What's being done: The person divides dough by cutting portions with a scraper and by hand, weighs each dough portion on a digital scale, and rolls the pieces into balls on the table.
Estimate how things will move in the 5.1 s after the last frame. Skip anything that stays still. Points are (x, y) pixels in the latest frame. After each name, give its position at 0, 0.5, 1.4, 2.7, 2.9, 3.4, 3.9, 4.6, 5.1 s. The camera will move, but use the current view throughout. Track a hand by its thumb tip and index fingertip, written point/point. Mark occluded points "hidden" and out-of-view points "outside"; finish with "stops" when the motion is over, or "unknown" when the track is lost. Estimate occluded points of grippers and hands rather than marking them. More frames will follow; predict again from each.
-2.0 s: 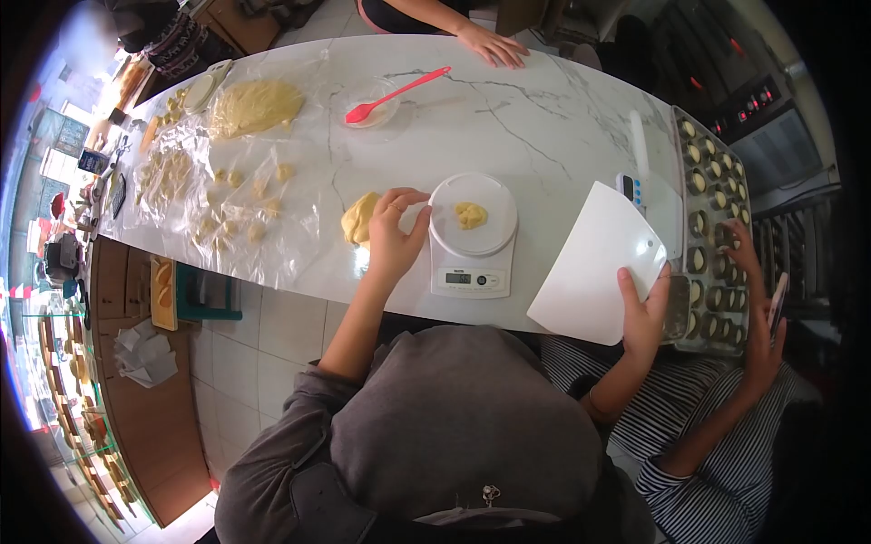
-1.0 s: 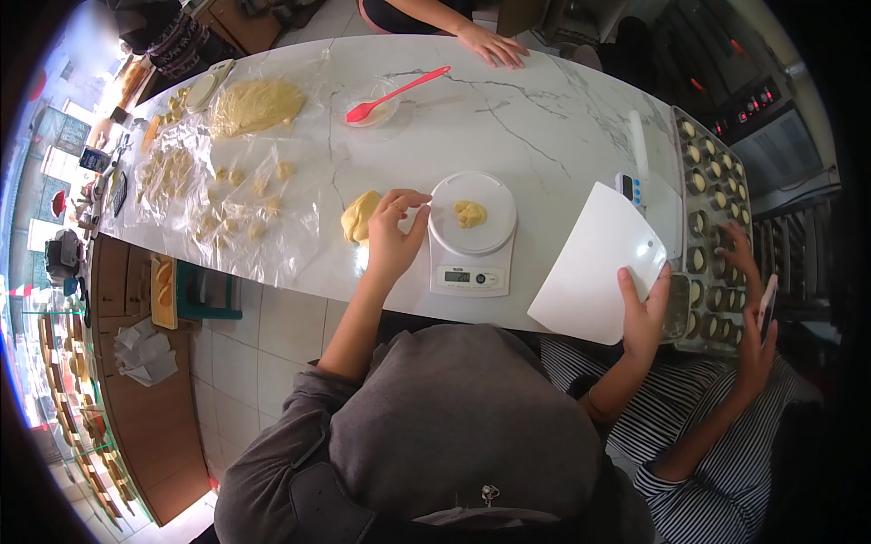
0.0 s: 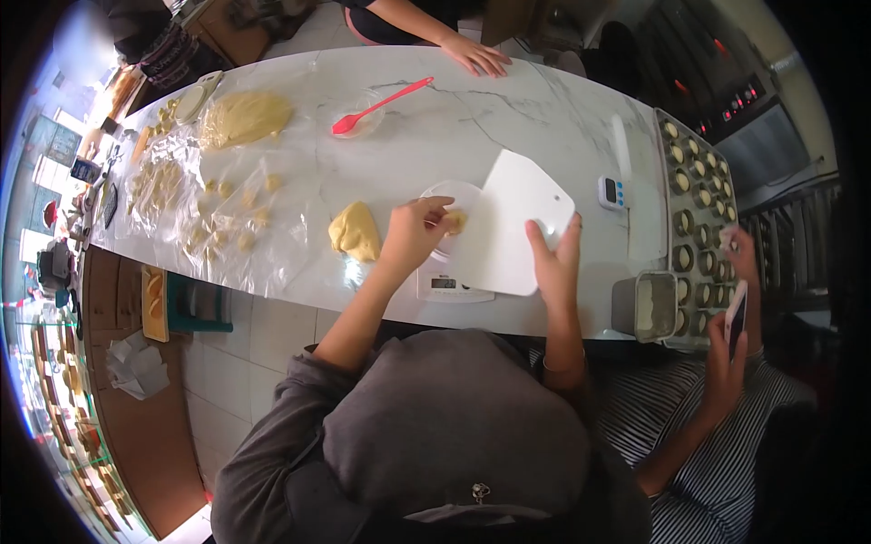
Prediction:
white plastic dough scraper: (512, 224) (494, 221) (529, 222) (586, 219) (591, 222) (590, 223) (591, 225) (598, 238) (542, 206)
small yellow dough portion: (453, 220) (453, 220) (454, 219) (453, 220) (453, 220) (453, 220) (453, 220) (316, 278) (245, 310)
left hand: (450, 221)/(452, 207) (445, 222)/(445, 213) (457, 219)/(453, 214) (376, 253)/(367, 240) (376, 255)/(371, 237) (378, 256)/(367, 227) (371, 253)/(359, 224) (458, 227)/(457, 211) (228, 304)/(252, 299)
right hand: (532, 223)/(555, 206) (515, 219)/(537, 211) (556, 222)/(578, 217) (617, 225)/(636, 226) (623, 228)/(640, 225) (621, 229)/(636, 226) (622, 232)/(637, 230) (620, 246)/(629, 234) (567, 208)/(564, 190)

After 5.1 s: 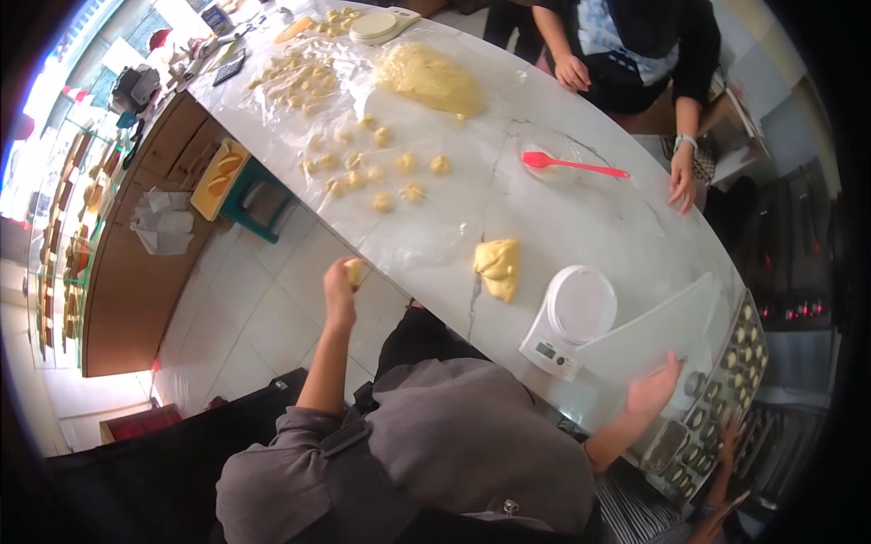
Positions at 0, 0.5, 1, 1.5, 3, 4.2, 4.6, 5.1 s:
white plastic dough scraper: (653, 340) (613, 290) (568, 287) (562, 289) (530, 288) (559, 313) (555, 296) (498, 245)
small yellow dough portion: (354, 272) (361, 262) (386, 244) (412, 226) stops
left hand: (339, 256)/(363, 263) (378, 261)/(365, 253) (403, 252)/(396, 227) (408, 245)/(399, 216) (342, 184)/(324, 154) (409, 134)/(384, 103) (476, 221)/(477, 192) (476, 269)/(486, 238)
right hand: (671, 355)/(672, 337) (646, 305)/(647, 288) (603, 286)/(600, 267) (596, 290)/(596, 269) (569, 274)/(574, 257) (593, 313)/(601, 295) (580, 301)/(602, 289) (497, 271)/(520, 254)

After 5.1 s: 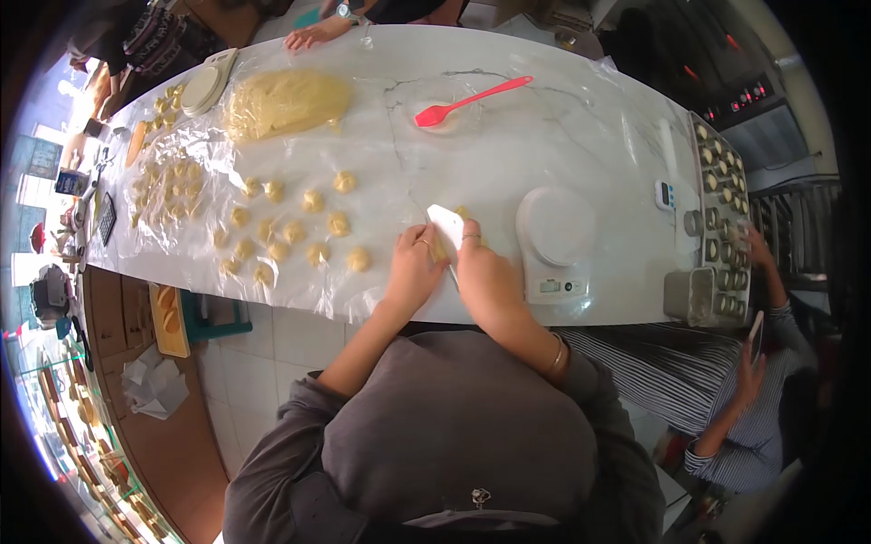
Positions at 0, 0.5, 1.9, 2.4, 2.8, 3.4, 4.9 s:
white plastic dough scraper: (448, 231) (448, 241) (606, 246) (625, 231) (630, 214) (623, 204) (654, 245)
small yellow dough portion: hidden (432, 241) (440, 259) (543, 249) (552, 242) (563, 238) (562, 234)
fist-sized yellow dough lump: (441, 245) hidden (462, 236) stops
left hand: (440, 259)/(431, 224) (436, 253)/(427, 229) (445, 271)/(435, 254) (552, 258)/(550, 240) (560, 254)/(562, 233) (574, 244)/(571, 228) (475, 279)/(471, 265)
right hand: (464, 257)/(475, 226) (459, 223)/(470, 195) (639, 231)/(635, 216) (644, 225)/(622, 219) (649, 212)/(634, 206) (637, 184)/(621, 173) (657, 241)/(649, 226)

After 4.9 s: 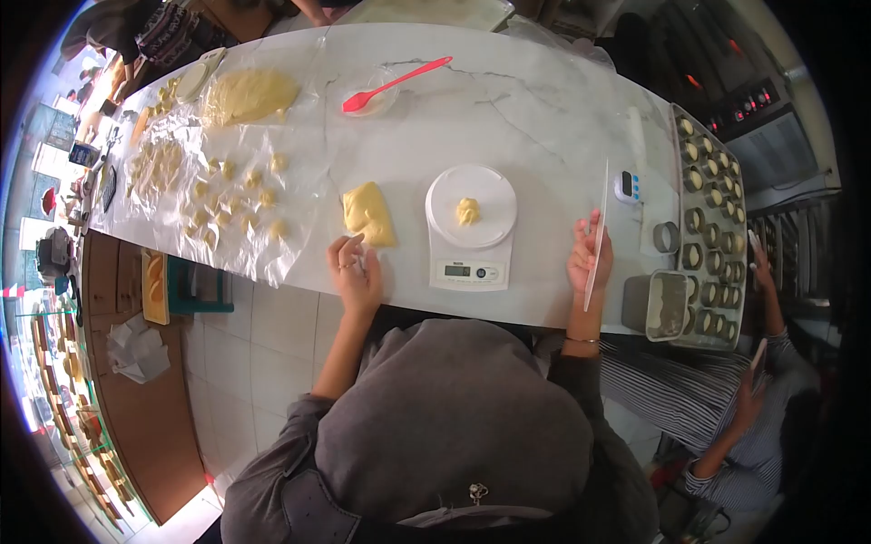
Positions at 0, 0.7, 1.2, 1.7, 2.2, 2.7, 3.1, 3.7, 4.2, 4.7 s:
white plastic dough scraper: (599, 234) (593, 244) (569, 238) (371, 264) (342, 251) (345, 253) (592, 286) (606, 264) (589, 275) (590, 266)
left hand: (369, 252)/(360, 236) (371, 252)/(363, 234) (368, 248)/(362, 239) (353, 261)/(348, 256) (352, 263)/(347, 256) (335, 276)/(333, 268) (418, 232)/(418, 220) (464, 224)/(461, 200) (361, 239)/(357, 235) (356, 242)/(352, 237)
right hand: (602, 230)/(591, 211) (599, 236)/(590, 213) (593, 223)/(581, 206) (376, 261)/(379, 226) (357, 269)/(360, 236) (349, 236)/(363, 200) (630, 287)/(650, 268) (641, 255)/(655, 233) (594, 246)/(572, 242) (597, 248)/(585, 254)

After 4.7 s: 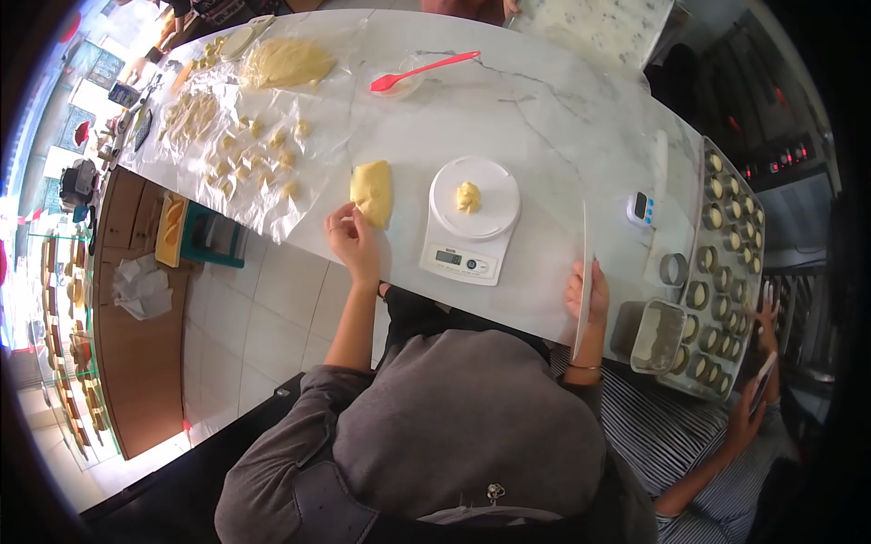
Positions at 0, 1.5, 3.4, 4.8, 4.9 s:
white plastic dough scraper: (585, 280) (609, 270) (607, 261) (340, 196) (341, 195)
small yellow dough portion: (467, 197) (443, 202) hidden (246, 199) (246, 199)
left hand: (357, 212)/(355, 208) (432, 211)/(429, 190) (248, 202)/(234, 193) (359, 228)/(340, 181) (360, 228)/(343, 181)
right hand: (596, 263)/(582, 267) (602, 267)/(592, 237) (639, 290)/(633, 257) (346, 200)/(356, 175) (349, 196)/(361, 168)

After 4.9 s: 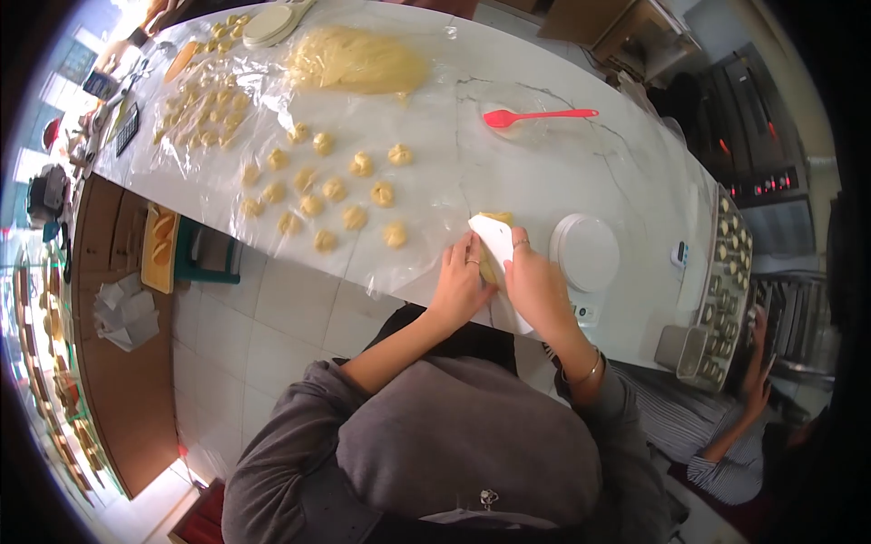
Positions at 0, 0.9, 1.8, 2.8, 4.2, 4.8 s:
white plastic dough scraper: (497, 258) (634, 307) (670, 326) (664, 326) hidden (672, 355)
small yellow dough portion: (487, 269) (531, 281) (596, 264) (596, 264) (596, 264) (606, 270)
left hand: (492, 285)/(475, 234) (535, 299)/(544, 274) (525, 270)/(515, 253) (505, 261)/(502, 250) (492, 285)/(487, 277) (602, 273)/(609, 267)
right hand: (511, 263)/(520, 232) (652, 319)/(675, 298) (687, 338)/(702, 328) (681, 334)/(696, 325) (527, 301)/(528, 265) (690, 363)/(708, 347)

